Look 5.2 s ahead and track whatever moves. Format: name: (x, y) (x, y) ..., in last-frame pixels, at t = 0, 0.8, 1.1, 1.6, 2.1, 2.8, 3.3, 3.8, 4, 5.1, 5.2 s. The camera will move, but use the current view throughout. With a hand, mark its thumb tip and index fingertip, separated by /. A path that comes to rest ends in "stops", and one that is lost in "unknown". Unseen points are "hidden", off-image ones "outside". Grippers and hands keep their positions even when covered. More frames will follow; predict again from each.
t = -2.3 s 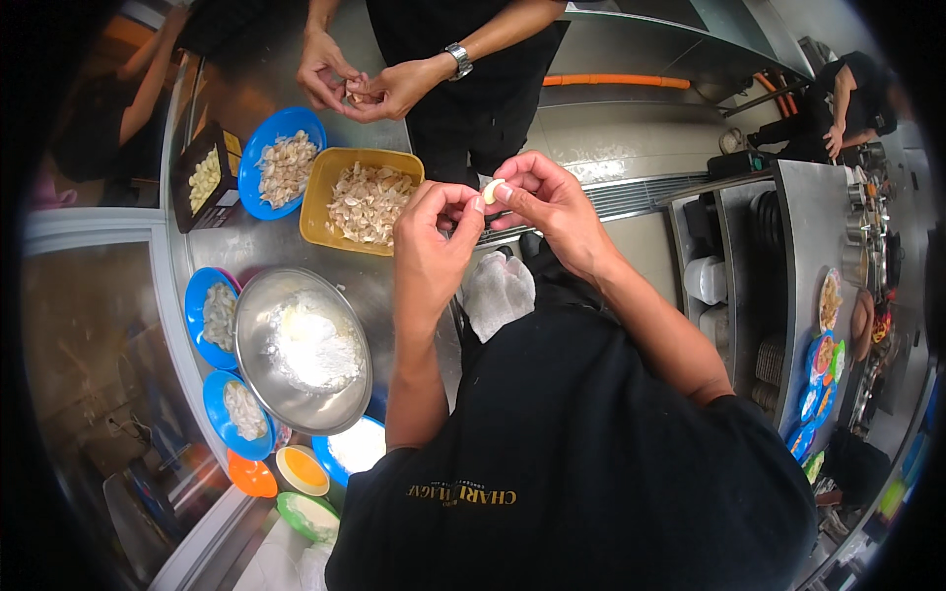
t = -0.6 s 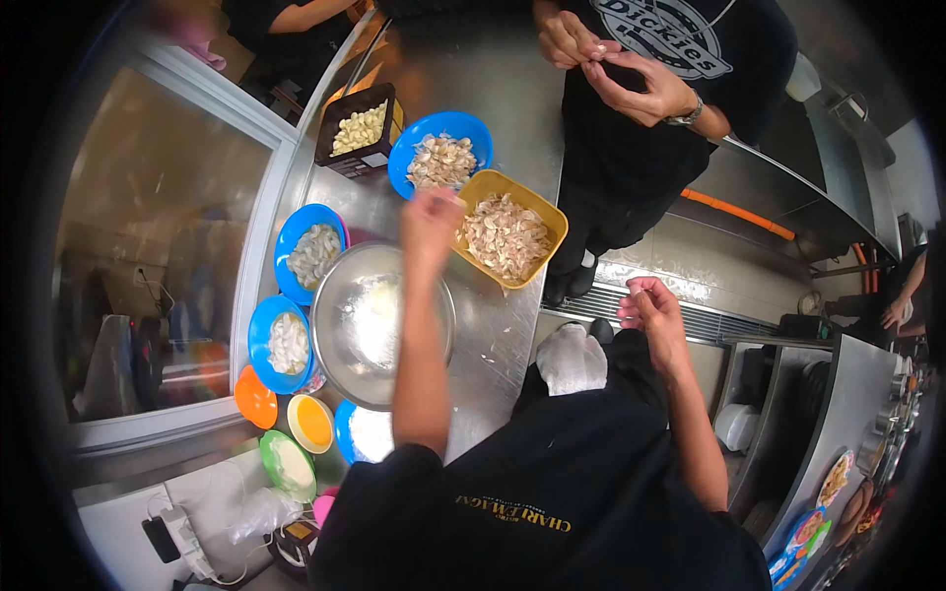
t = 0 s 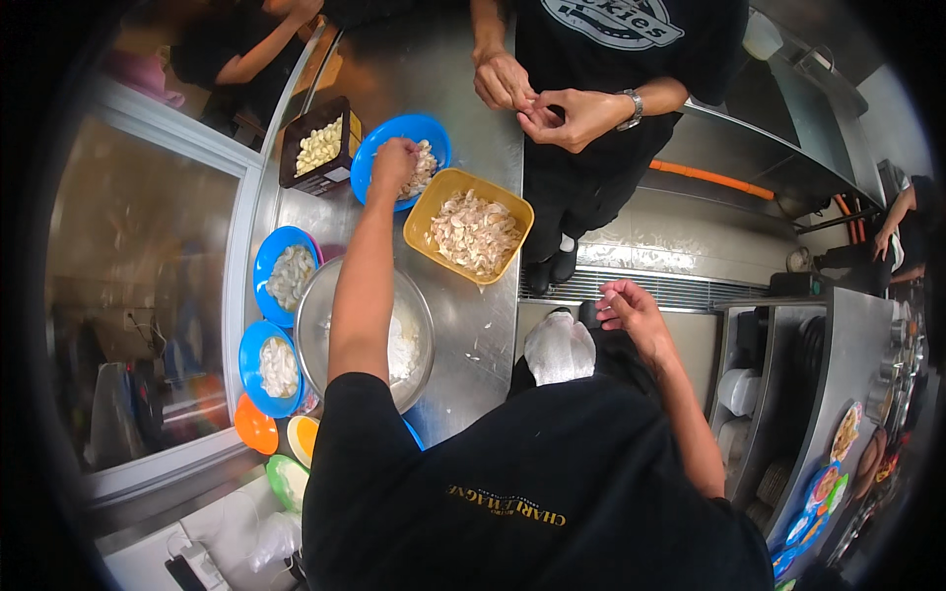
garlic clove: hidden (539, 257) (579, 299) (620, 286) (662, 271) hidden hidden hidden hidden (676, 316) (671, 316)
left hand: (416, 153)/(415, 149) (542, 255)/(535, 238) (575, 294)/(568, 285) (572, 267)/(566, 264) (679, 254)/(674, 257) (729, 292)/(722, 292) (701, 317)/(699, 311) (683, 320)/(678, 312) (678, 319)/(669, 315) (675, 306)/(671, 299) (672, 305)/(668, 299)
right hand: (610, 293)/(603, 292) (573, 297)/(580, 264) (570, 309)/(572, 292) (575, 288)/(588, 283) (660, 276)/(649, 282) (693, 303)/(676, 313) (723, 332)/(692, 356) (703, 340)/(670, 366) (690, 333)/(662, 350) (691, 326)/(684, 332) (685, 322)/(680, 329)

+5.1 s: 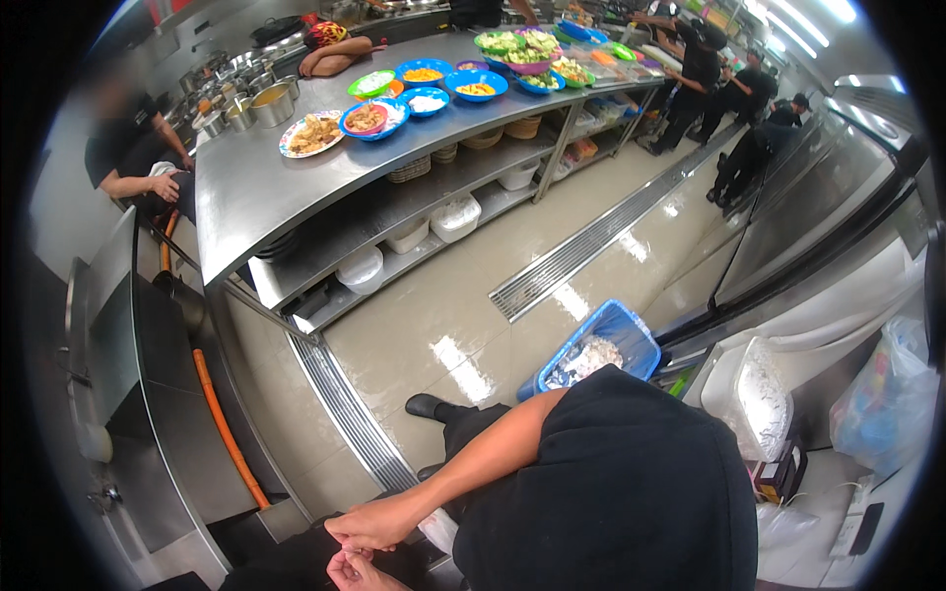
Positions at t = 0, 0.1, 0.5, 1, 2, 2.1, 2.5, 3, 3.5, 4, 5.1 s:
garlic clove: (352, 551) (355, 549) (341, 558) (333, 567) (364, 582) (373, 586) outside outside outside outside (370, 590)
left hand: (346, 551)/(345, 549) (348, 550)/(347, 548) (336, 558)/(341, 556) (333, 567)/(327, 566) outside outside outside outside outside outside outside
right hand: (347, 548)/(355, 540) (348, 546)/(356, 540) (338, 558)/(347, 553) (334, 573)/(341, 561) (357, 577)/(365, 584) (366, 585)/(373, 589) outside outside outside (365, 590)/outside outside

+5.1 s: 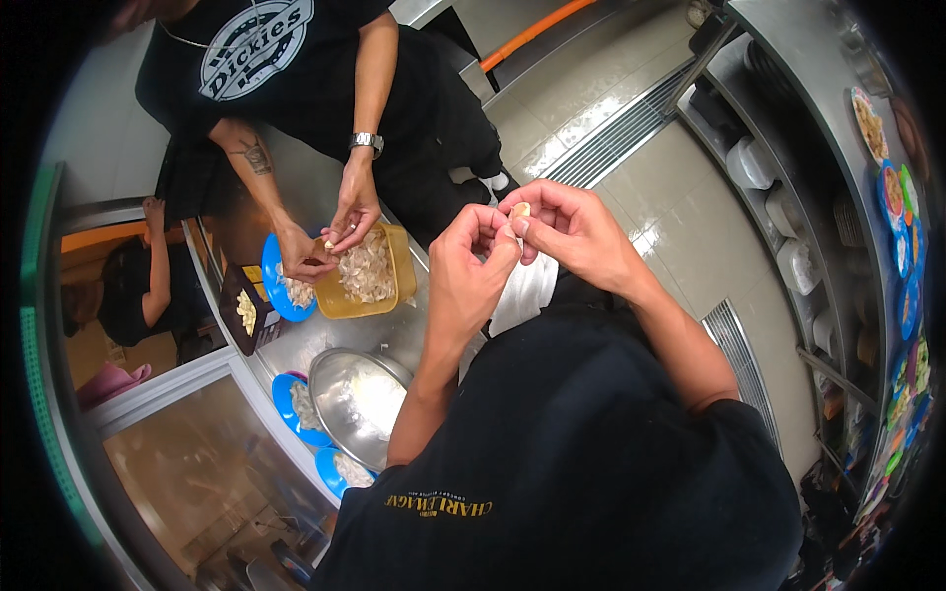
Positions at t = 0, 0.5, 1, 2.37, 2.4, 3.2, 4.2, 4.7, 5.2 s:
garlic clove: (519, 214) (515, 219) (524, 220) (530, 207) (530, 206) (517, 222) (529, 200) (533, 191) (520, 200)
left hand: (515, 224)/(512, 232) (503, 223)/(501, 228) (361, 279)/(361, 288) (440, 223)/(441, 225) (427, 225)/(428, 227) (503, 233)/(495, 217) (510, 215)/(505, 212) (353, 267)/(344, 264) (513, 221)/(511, 195)
right hand: (517, 217)/(505, 215) (514, 228)/(515, 223) (522, 224)/(515, 223) (533, 211)/(513, 211) (534, 208)/(512, 208) (527, 229)/(522, 216) (542, 198)/(524, 196) (550, 192)/(523, 189) (536, 198)/(512, 198)

